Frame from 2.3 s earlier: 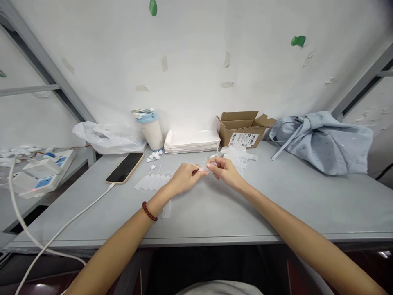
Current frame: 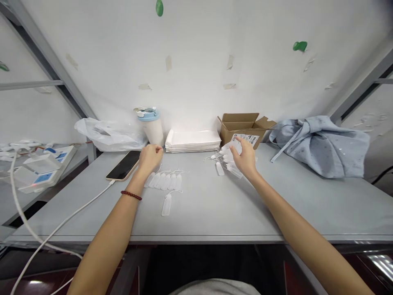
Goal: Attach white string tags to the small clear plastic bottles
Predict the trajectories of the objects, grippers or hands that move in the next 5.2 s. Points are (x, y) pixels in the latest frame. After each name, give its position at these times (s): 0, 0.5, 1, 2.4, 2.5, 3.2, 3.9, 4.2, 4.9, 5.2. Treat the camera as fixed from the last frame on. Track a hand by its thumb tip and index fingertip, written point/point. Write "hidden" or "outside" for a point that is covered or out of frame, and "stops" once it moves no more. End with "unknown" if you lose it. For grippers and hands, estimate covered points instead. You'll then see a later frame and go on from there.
small clear plastic bottle: (166, 206) (166, 206) (166, 207) (177, 209) (180, 206) (194, 174) (201, 170) (204, 169) stops
white string tag: hidden hidden hidden hidden (161, 155) (193, 163) (195, 160) (196, 158) (198, 162) (198, 161)
left hand: (161, 150)/(163, 151) (154, 160)/(157, 158) (155, 165)/(156, 164) (158, 162)/(160, 159) (161, 160)/(163, 156) (196, 165)/(195, 162) (195, 160)/(194, 157) (196, 159)/(196, 157) (199, 162)/(198, 161) (200, 161)/(199, 160)
right hand: (232, 146)/(232, 138) (182, 214)/(173, 201) (174, 228)/(162, 211) (180, 212)/(179, 210) (184, 206)/(181, 208) (196, 186)/(195, 188) (208, 174)/(201, 177) (205, 171)/(202, 172) (203, 169)/(204, 161) (202, 171)/(203, 163)

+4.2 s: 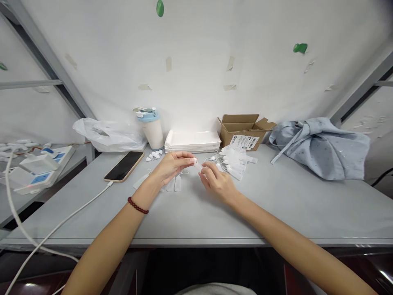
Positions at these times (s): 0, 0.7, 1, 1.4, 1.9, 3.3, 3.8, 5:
white string tag: (195, 160) (197, 164) (197, 163) (197, 164) (197, 167) (200, 165) (200, 167) (202, 168)
left hand: (196, 160)/(195, 159) (199, 163)/(198, 163) (200, 162)/(199, 162) (201, 165)/(199, 165) (202, 164)/(198, 170) (204, 166)/(201, 166) (205, 166)/(198, 172) (207, 169)/(200, 177)
right hand: (204, 173)/(202, 174) (203, 170)/(204, 163) (202, 172)/(202, 164) (202, 171)/(203, 167) (202, 173)/(200, 168) (204, 167)/(201, 168) (204, 172)/(203, 167) (205, 162)/(214, 176)

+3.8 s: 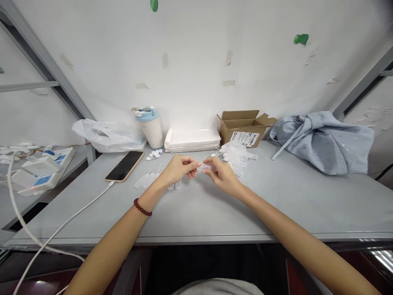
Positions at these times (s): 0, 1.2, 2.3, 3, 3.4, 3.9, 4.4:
right hand: (204, 170)/(203, 165) (205, 160)/(214, 173) (201, 171)/(205, 170) (204, 168)/(205, 170) (207, 161)/(213, 172) (207, 162)/(211, 171) (206, 163)/(210, 172)

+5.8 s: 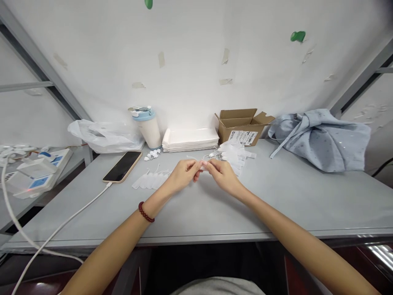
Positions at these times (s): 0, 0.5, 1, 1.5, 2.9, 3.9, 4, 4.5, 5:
small clear plastic bottle: (206, 166) (213, 160) (222, 156) hidden hidden hidden hidden hidden hidden
white string tag: (203, 165) (205, 159) (212, 156) hidden hidden hidden hidden hidden hidden
small clear plastic bottle: (177, 184) (177, 184) (177, 184) (177, 182) (204, 166) stops
white string tag: hidden hidden hidden (160, 155) (195, 160) (196, 160) stops
left hand: (204, 161)/(198, 175) (187, 155)/(186, 160) (156, 156)/(158, 153) (161, 158)/(162, 158) (199, 161)/(197, 158) (200, 163)/(197, 159) (200, 163)/(196, 161) (199, 164)/(196, 161) (199, 161)/(197, 165)
right hand: (204, 161)/(208, 175) (208, 157)/(209, 166) (221, 158)/(220, 157) (177, 178)/(182, 182) (202, 169)/(208, 168) (200, 169)/(208, 169) (202, 168)/(209, 168) (202, 167)/(208, 166) (204, 166)/(209, 165)

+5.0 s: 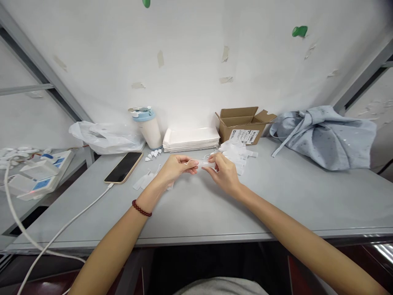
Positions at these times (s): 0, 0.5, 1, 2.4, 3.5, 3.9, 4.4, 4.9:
small clear plastic bottle: (206, 165) (206, 163) (206, 163) (206, 163) (205, 164) (207, 165) (223, 152) (223, 155)
white string tag: (198, 163) (198, 162) (198, 162) (200, 163) (200, 163) (201, 165) (215, 151) (213, 155)
left hand: (200, 161)/(198, 165) (200, 160)/(199, 164) (202, 163)/(201, 166) (205, 162)/(201, 171) (204, 160)/(198, 174) (204, 165)/(197, 176) (178, 152)/(177, 150) (151, 153)/(154, 151)
right hand: (205, 166)/(209, 165) (204, 165)/(209, 163) (205, 164)/(209, 163) (207, 160)/(205, 161) (206, 160)/(203, 160) (207, 158)/(214, 167) (220, 150)/(218, 147) (220, 157)/(220, 154)

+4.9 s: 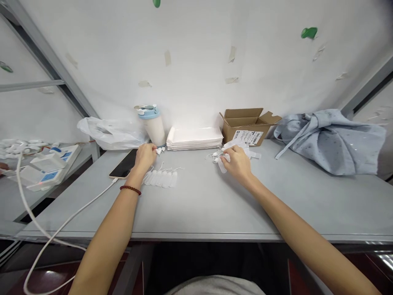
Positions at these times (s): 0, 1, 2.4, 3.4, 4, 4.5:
small clear plastic bottle: (173, 179) (173, 179) (209, 168) (208, 164) stops
white string tag: hidden (165, 152) (197, 158) (201, 159) stops
left hand: (155, 150)/(157, 149) (164, 153)/(166, 151) (200, 159)/(199, 157) (205, 161)/(201, 159) stops
right hand: (223, 157)/(223, 154) (193, 172)/(193, 175) (211, 170)/(211, 173) (206, 167)/(205, 163) (206, 166)/(204, 172) (206, 167)/(206, 168)

